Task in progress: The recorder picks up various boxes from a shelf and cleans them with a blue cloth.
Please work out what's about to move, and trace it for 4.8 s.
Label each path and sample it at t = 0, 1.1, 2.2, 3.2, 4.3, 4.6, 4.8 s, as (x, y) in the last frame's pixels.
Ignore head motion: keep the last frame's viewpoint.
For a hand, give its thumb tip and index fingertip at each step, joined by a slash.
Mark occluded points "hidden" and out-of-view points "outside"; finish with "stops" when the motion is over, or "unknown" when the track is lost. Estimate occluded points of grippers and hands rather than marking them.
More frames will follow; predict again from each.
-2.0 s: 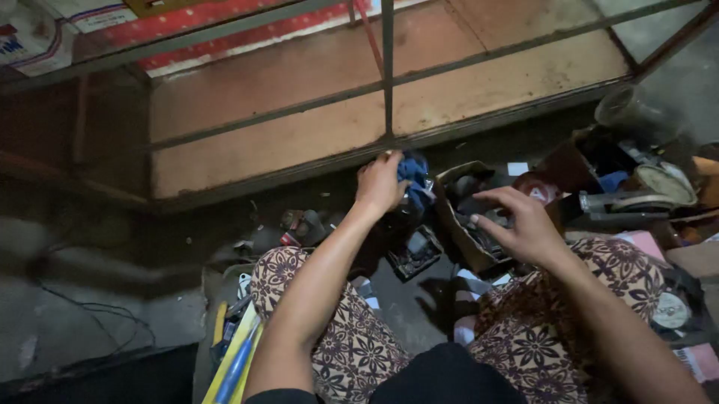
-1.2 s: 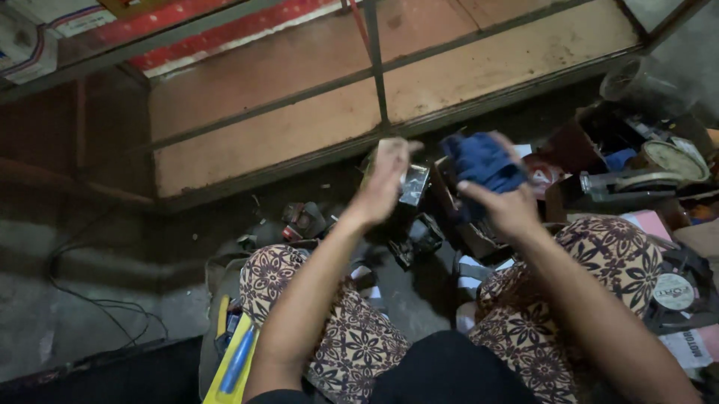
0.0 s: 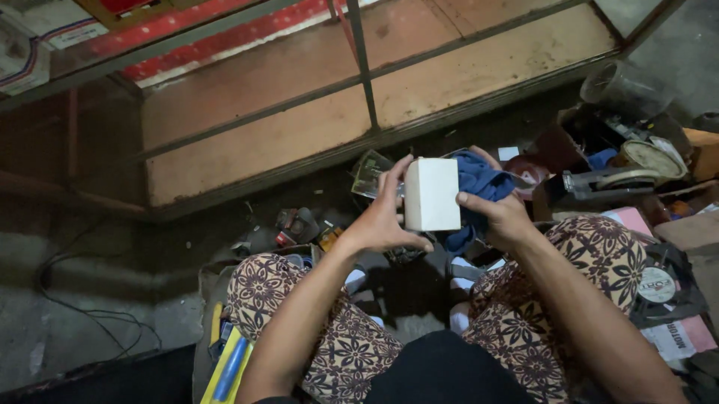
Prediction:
blue cloth: (480, 187) (446, 228) (466, 196) (458, 204) (461, 194) (445, 196) (443, 202)
small white cardboard box: (433, 194) (420, 202) (424, 213) (417, 199) (419, 194) (407, 188) (405, 190)
left hand: (433, 247)/(411, 153) (423, 242)/(412, 171) (429, 250)/(412, 175) (391, 212)/(410, 178) (433, 210)/(402, 175) (434, 208)/(390, 181) (423, 198)/(391, 181)
right hand: (452, 200)/(473, 147) (432, 255)/(433, 241) (462, 206)/(459, 185) (446, 234)/(456, 217) (462, 196)/(467, 176) (425, 219)/(434, 198) (426, 225)/(429, 212)

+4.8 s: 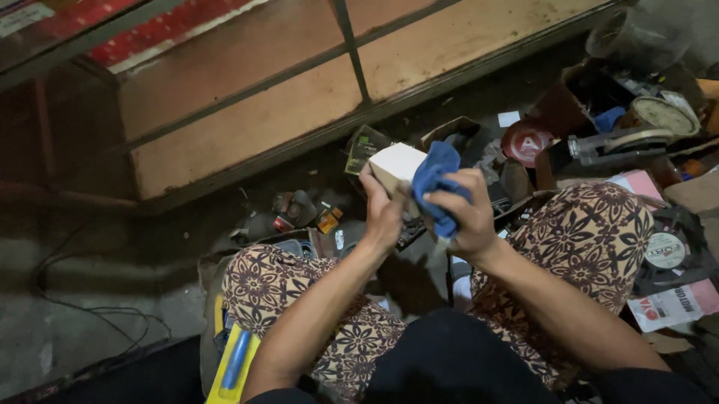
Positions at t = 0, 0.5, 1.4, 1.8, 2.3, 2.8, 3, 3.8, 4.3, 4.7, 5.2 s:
blue cloth: (437, 182) (460, 179) (462, 175) (445, 181) (454, 189) (477, 171) (468, 180) (467, 173) (513, 158) (484, 170) (458, 188)
small white cardboard box: (397, 171) (411, 185) (383, 164) (391, 167) (392, 165) (413, 182) (412, 185) (414, 164) (406, 164) (419, 186) (412, 184)
left hand: (416, 179)/(382, 161) (385, 159)/(394, 165) (340, 158)/(352, 147) (366, 160)/(360, 148) (358, 161)/(361, 142) (410, 192)/(392, 152) (424, 203)/(397, 157) (438, 222)/(368, 132) (386, 176)/(395, 153) (390, 199)/(423, 173) (393, 201)/(426, 176)
right hand: (421, 208)/(423, 194) (451, 215)/(456, 191) (449, 181)/(458, 171) (424, 194)/(434, 180) (433, 197)/(440, 186) (456, 176)/(469, 162) (447, 204)/(456, 182) (435, 200)/(462, 180) (487, 174)/(514, 168) (471, 173)/(484, 163) (433, 213)/(451, 207)

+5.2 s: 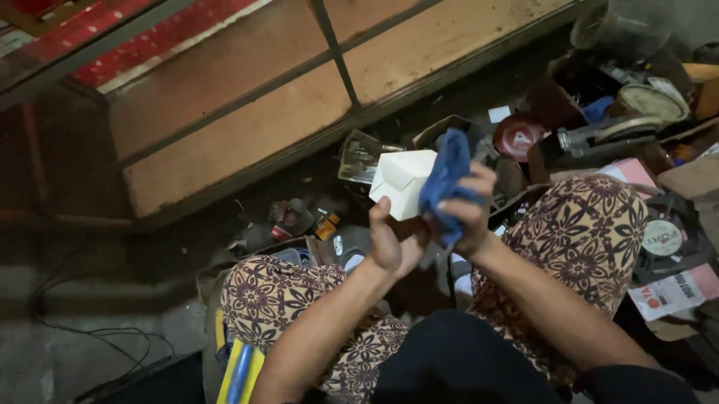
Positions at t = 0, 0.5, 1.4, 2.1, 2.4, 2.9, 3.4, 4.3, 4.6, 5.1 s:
blue cloth: (446, 185) (453, 191) (467, 185) (485, 189) (443, 218) (445, 180) (460, 184) (466, 175) (462, 198) (460, 175)
small white cardboard box: (402, 183) (417, 216) (414, 217) (437, 216) (418, 221) (433, 230) (414, 212) (423, 216) (414, 198) (408, 197)
left hand: (383, 201)/(416, 174) (407, 219)/(417, 184) (395, 240)/(403, 183) (438, 272)/(425, 194) (428, 263)/(405, 175) (426, 267)/(397, 177) (409, 264)/(375, 159) (416, 269)/(397, 175) (421, 231)/(394, 165) (397, 210)/(427, 192)
right hand: (423, 212)/(440, 205) (449, 202)/(444, 174) (456, 194)/(462, 184) (472, 186)/(472, 182) (434, 252)/(429, 225) (440, 195)/(443, 176) (440, 189)/(445, 173) (469, 180)/(465, 169) (454, 213)/(466, 197) (456, 183)/(456, 173)

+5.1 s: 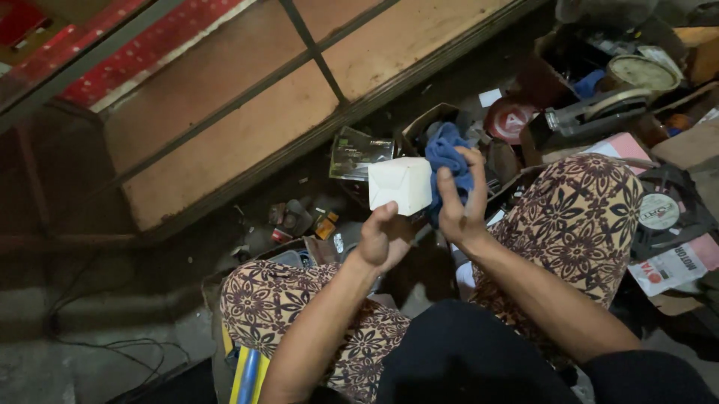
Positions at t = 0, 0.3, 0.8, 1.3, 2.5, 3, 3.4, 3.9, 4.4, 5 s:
blue cloth: (447, 159) (450, 160) (442, 187) (458, 160) (453, 169) (457, 182) (489, 159) (444, 197) (448, 178) (437, 189)
small white cardboard box: (400, 185) (410, 197) (402, 185) (399, 192) (397, 196) (397, 182) (444, 208) (402, 204) (410, 207) (394, 190)
left hand: (389, 200)/(419, 179) (424, 235)/(391, 159) (417, 224)/(391, 177) (348, 192)/(397, 176) (360, 190)/(386, 180) (348, 181)/(385, 161) (449, 257)/(411, 171) (392, 198)/(383, 162) (399, 193)/(406, 170) (374, 184)/(380, 166)
right hand: (444, 168)/(443, 157) (425, 175)/(442, 151) (412, 224)/(422, 202) (439, 185)/(455, 170) (436, 184)/(445, 174) (445, 185)/(458, 172) (486, 155)/(499, 144) (422, 214)/(433, 202) (430, 193)/(441, 187) (420, 212)/(432, 202)

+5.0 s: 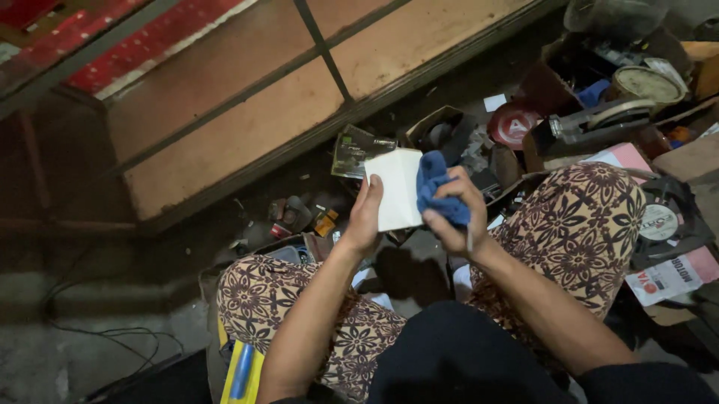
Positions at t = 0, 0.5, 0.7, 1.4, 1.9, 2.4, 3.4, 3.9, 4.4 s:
blue cloth: (438, 189) (423, 219) (463, 174) (420, 175) (429, 184) (354, 189) (381, 194) (402, 185) (410, 207)
small white cardboard box: (395, 189) (379, 175) (403, 185) (433, 226) (401, 210) (405, 221) (439, 200) (439, 137) (422, 142)
left hand: (376, 183)/(381, 165) (344, 172)/(354, 164) (381, 187)/(387, 180) (407, 231)/(404, 189) (381, 203)/(380, 178) (320, 176)/(330, 163) (396, 188)/(391, 162) (391, 170)/(402, 154) (364, 158)/(414, 154)
right hand: (421, 211)/(433, 202) (414, 245)/(422, 231) (447, 194)/(461, 183) (467, 166)/(438, 187) (431, 200)/(442, 149) (407, 241)/(396, 204) (430, 213)/(425, 167) (440, 136)/(472, 96) (424, 165)/(481, 113)

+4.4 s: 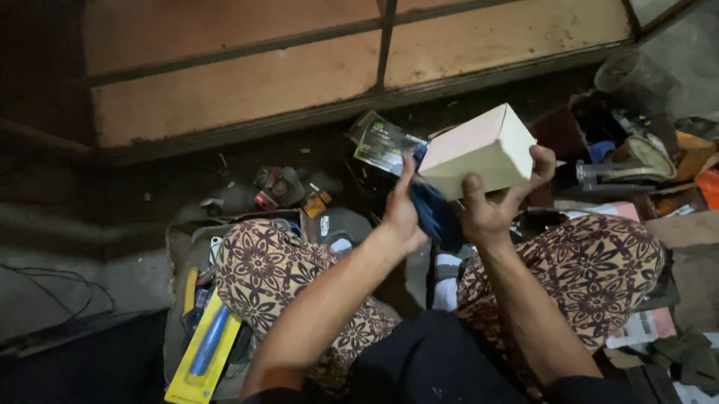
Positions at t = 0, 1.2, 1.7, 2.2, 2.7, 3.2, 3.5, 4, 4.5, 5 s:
blue cloth: (434, 211) (434, 230) (418, 208) (411, 210) (400, 213) (372, 163) (360, 148) (368, 158) (366, 175) (376, 177)
small white cardboard box: (480, 154) (460, 165) (468, 176) (451, 157) (430, 171) (413, 159) (406, 172) (423, 163) outside outside
left hand: (410, 151)/(448, 163) (409, 159)/(449, 165) (400, 153)/(437, 156) (401, 145)/(438, 153) (379, 139)/(411, 145) (390, 129)/(385, 138) (357, 126)/(372, 130) (370, 128)/(366, 122) (335, 121)/(378, 131) (349, 130)/(372, 129)
right hand: (474, 175)/(546, 147) (466, 189)/(498, 141) (471, 192)/(506, 134) (471, 151)/(467, 104) (442, 152)/(439, 126) (403, 179)/(426, 112) (405, 192)/(407, 119) (424, 188)/(412, 115) outside outside

